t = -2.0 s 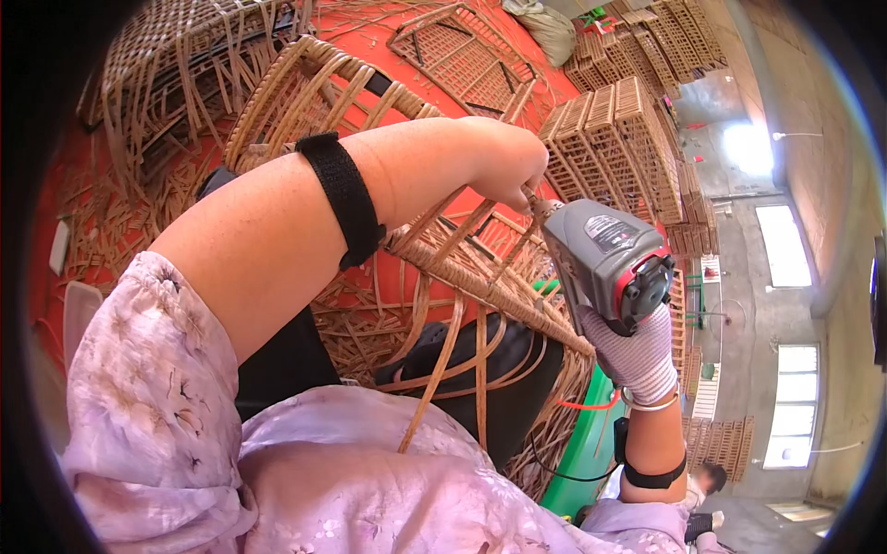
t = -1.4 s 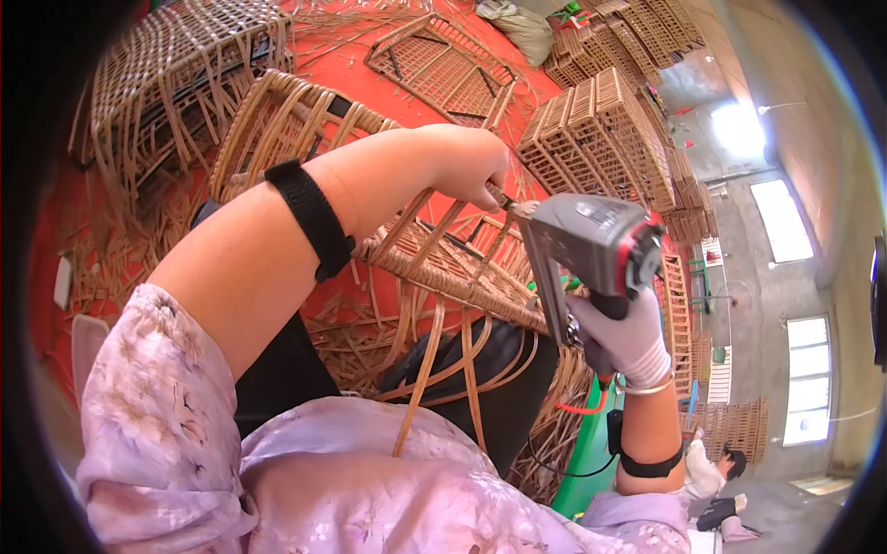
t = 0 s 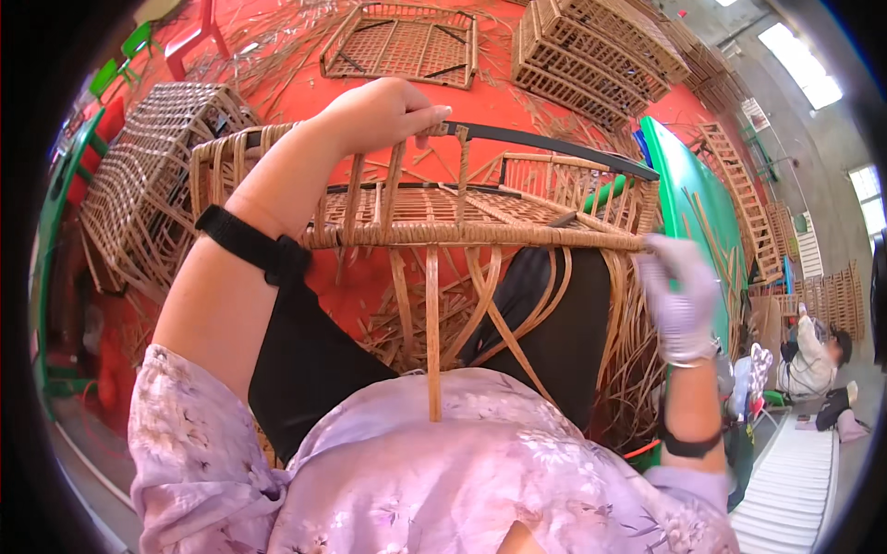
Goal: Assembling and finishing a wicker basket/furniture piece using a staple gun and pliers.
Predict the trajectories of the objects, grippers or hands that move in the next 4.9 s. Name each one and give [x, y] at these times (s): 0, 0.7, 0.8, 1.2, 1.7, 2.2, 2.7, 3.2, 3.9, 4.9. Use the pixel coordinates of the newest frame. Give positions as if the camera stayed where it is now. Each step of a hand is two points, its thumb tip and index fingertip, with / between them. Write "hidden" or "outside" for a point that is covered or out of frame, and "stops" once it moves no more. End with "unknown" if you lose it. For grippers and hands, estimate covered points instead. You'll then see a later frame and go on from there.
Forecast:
partly woven wicker frame with black rim: [423, 201] [409, 198] [408, 200] [402, 210] [393, 211] [406, 199] [413, 194] [426, 192] [411, 195] [425, 193]
brown wicker strip: [432, 332] [432, 332] [432, 332] [436, 279] [433, 198] [463, 140] [447, 128] [438, 163] stops
left hand: [450, 115]/[418, 140] [450, 119]/[416, 142] [455, 117]/[422, 141] [461, 114]/[431, 135] [456, 111]/[426, 133] [444, 97]/[418, 121] [433, 119]/[424, 120] [442, 134]/[440, 118] [448, 127]/[440, 145] [439, 125]/[441, 139]
right hand: [680, 280]/[688, 263] [489, 277]/[465, 258] [461, 274]/[434, 253] [442, 278]/[423, 259] [459, 173]/[453, 162] [458, 102]/[463, 103] [444, 105]/[452, 119] [453, 110]/[462, 131] [466, 187]/[453, 150] [463, 180]/[452, 151]

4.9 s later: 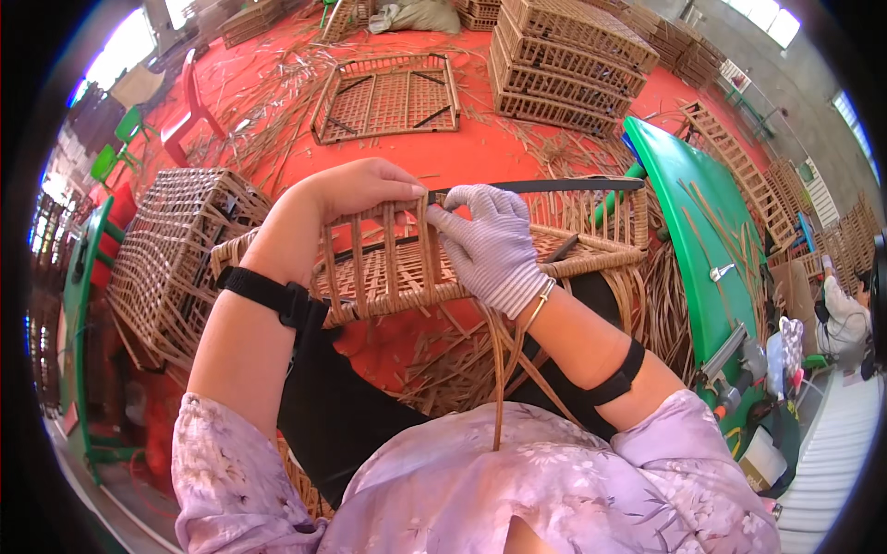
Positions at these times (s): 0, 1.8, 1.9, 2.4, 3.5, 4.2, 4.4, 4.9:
partly woven wicker frame with black rim: [423, 256] [420, 277] [420, 274] [425, 275] [431, 265] [423, 262] [424, 258] [413, 257]
brown wicker strip: [424, 229] [443, 231] [443, 228] [442, 234] [446, 219] [433, 185] [435, 197] [437, 220]
left hand: [420, 193]/[426, 203] [425, 212]/[417, 221] [426, 213]/[419, 222] [430, 212]/[422, 221] [426, 211]/[416, 213] [430, 212]/[431, 184] [437, 205]/[434, 189] [442, 203]/[446, 205]
right hand: [452, 239]/[435, 216] [455, 260]/[455, 249] [457, 261]/[456, 250] [456, 264]/[451, 251] [471, 239]/[468, 224] [432, 173]/[443, 173] [437, 179]/[448, 180] [463, 260]/[454, 220]

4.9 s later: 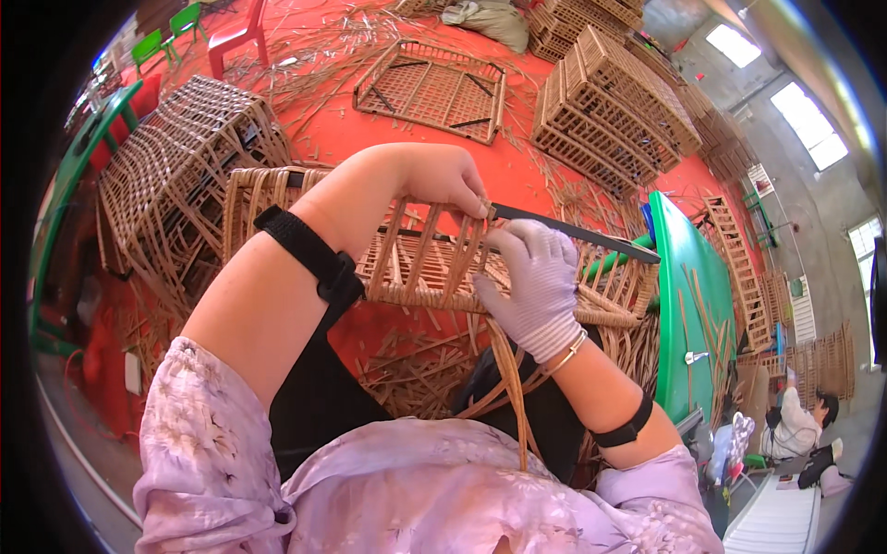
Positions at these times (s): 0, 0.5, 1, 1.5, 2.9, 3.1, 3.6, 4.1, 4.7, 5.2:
partly woven wicker frame with black rim: [432, 256] [433, 258] [432, 263] [432, 259] [448, 257] [450, 257] [450, 258] [450, 262] [470, 266] [479, 263]
brown wicker strip: [471, 229] [467, 225] [475, 225] [473, 225] [486, 225] [484, 225] [481, 213] [474, 209] [445, 224] [421, 208]
left hand: [481, 214]/[481, 217] [490, 205]/[478, 216] [498, 200]/[467, 209] [493, 197]/[462, 209] [489, 210]/[495, 207] [488, 209]/[495, 206] [481, 226]/[493, 207] [483, 225]/[489, 206] [487, 215]/[482, 203] [461, 173]/[449, 178]
right hand: [484, 276]/[491, 236] [486, 230]/[487, 219] [512, 224]/[492, 240] [512, 220]/[491, 246] [505, 236]/[506, 241] [495, 226]/[489, 245] [500, 210]/[493, 227] [494, 200]/[488, 224] [686, 334]/[672, 335] [703, 446]/[694, 448]

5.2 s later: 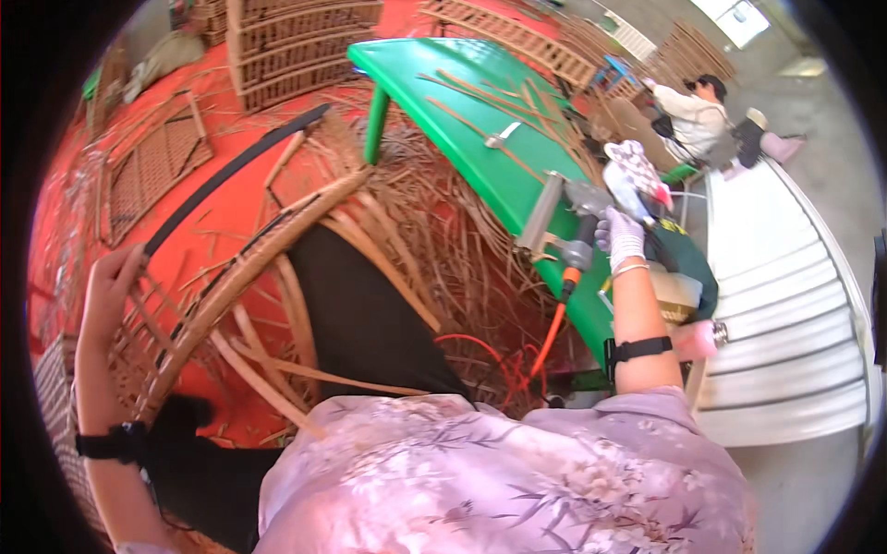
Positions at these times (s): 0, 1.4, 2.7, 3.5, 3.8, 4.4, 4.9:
grey pneumatic staple gun: [574, 215] [459, 125] [146, 245] [524, 155] [551, 196] [560, 191] [560, 191]
partly woven wicker frame with black rim: [222, 277] [188, 310] [193, 314] [197, 293] [218, 263] [222, 257] [217, 270]
brown wicker strip: [155, 294] [180, 289] [179, 281] [171, 291] stops
left hand: [142, 247]/[147, 255] [172, 221]/[173, 253] [172, 219]/[177, 254] [150, 210]/[168, 238] [121, 241]/[140, 255] [117, 236]/[133, 244] [132, 228]/[151, 243]
right hand: [609, 207]/[603, 216] [484, 136]/[484, 132] [193, 260]/[217, 233] [531, 155]/[528, 161] [564, 185]/[557, 196] [613, 270]/[645, 281] [609, 303]/[627, 272]

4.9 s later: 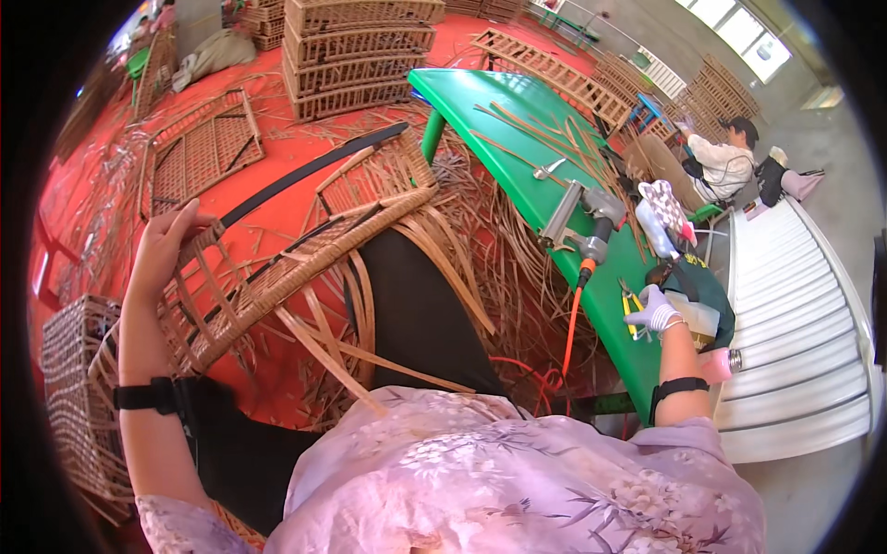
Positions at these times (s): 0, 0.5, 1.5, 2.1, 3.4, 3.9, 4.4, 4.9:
yellow-handled pliers: [632, 307] [635, 310] [327, 169] [261, 198] stops
partly woven wicker frame with black rim: [270, 256] [269, 259] [231, 288] stops
left hand: [191, 201]/[205, 221] [190, 200]/[204, 215] [197, 202]/[212, 202] [204, 199]/[217, 190] stops
right hand: [627, 323]/[644, 296] [636, 327]/[655, 310] [402, 174]/[398, 131] [294, 196]/[298, 159] [293, 194]/[287, 159] [300, 202]/[296, 162] [297, 212]/[305, 175] [299, 207]/[296, 167]

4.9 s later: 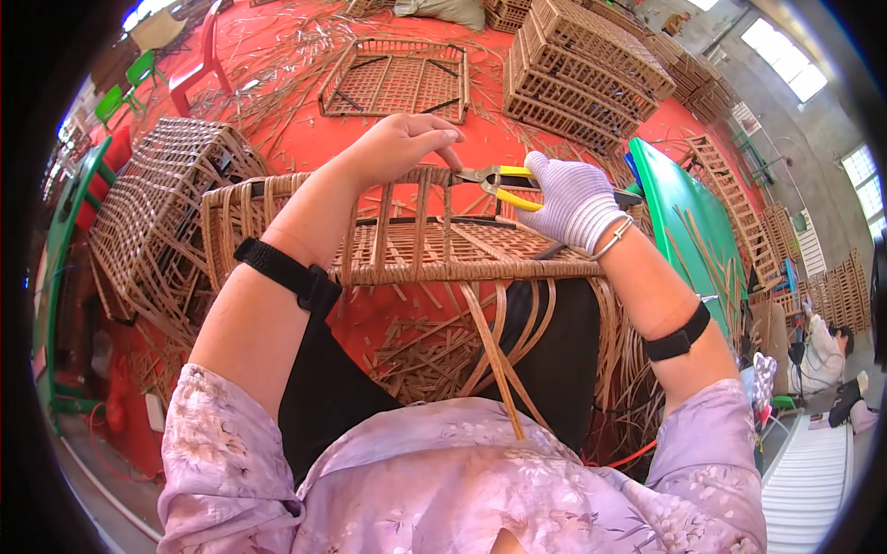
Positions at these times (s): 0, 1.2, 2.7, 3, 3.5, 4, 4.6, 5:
yellow-handled pliers: [503, 183] [727, 391] hidden hidden hidden hidden hidden [715, 425]
partly woven wicker frame with black rim: [413, 235] [462, 228] [400, 227] [400, 224] [403, 227] [400, 220] [406, 221] [413, 221]
brown wicker strip: [495, 360] [495, 360] [476, 319] [482, 313] [447, 179] [439, 173] [439, 182] [436, 182]
left hand: [451, 136]/[460, 140] [451, 164]/[421, 169] [457, 148]/[418, 177] [456, 146]/[418, 179] [449, 128]/[418, 159] [437, 122]/[417, 151] [443, 164]/[438, 148] [442, 166]/[434, 156]
right hand: [524, 210]/[540, 175] [712, 386]/[736, 387] [452, 291]/[447, 273] [453, 275]/[449, 260] [454, 167]/[461, 165] [449, 149]/[451, 143] [439, 146]/[446, 164] [447, 129]/[457, 135]

